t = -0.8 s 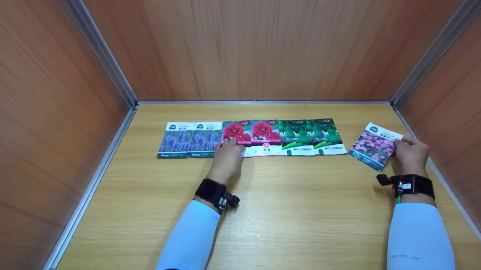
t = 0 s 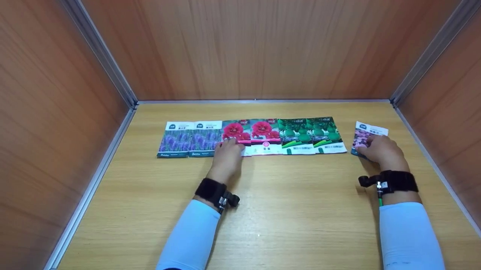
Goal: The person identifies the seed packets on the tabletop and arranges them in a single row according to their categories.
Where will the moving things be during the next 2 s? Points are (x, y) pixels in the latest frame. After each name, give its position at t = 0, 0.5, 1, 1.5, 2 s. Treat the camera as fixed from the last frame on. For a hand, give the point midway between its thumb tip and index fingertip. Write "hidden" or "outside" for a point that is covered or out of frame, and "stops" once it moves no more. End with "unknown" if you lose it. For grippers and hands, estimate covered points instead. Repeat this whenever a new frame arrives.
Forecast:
pink flower seed packet: (369, 140) (362, 135) (356, 134) stops
right hand: (361, 146) (357, 142) (349, 140) (348, 136) (331, 130)

